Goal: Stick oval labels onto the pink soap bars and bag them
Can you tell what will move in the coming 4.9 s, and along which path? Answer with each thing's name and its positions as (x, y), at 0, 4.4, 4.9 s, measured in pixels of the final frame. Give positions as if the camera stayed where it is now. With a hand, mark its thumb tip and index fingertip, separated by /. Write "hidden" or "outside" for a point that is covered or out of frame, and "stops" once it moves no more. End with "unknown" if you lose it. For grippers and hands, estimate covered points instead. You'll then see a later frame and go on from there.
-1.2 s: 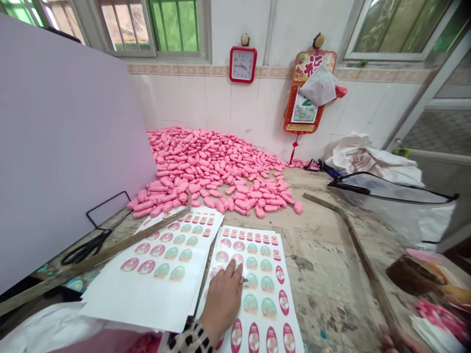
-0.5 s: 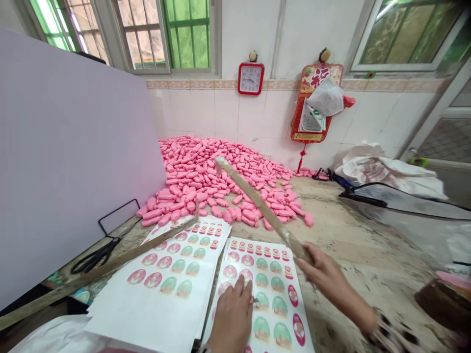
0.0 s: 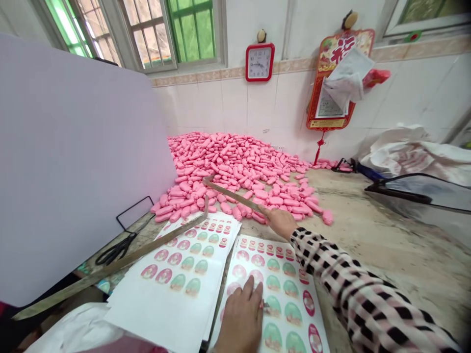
hooked wooden raking stick: (237, 197) (296, 180) (312, 190)
heap of pink soap bars: (234, 176) (248, 186) (249, 193)
right hand: (267, 216)/(261, 205) (302, 188)/(303, 191) (341, 207)/(333, 203)

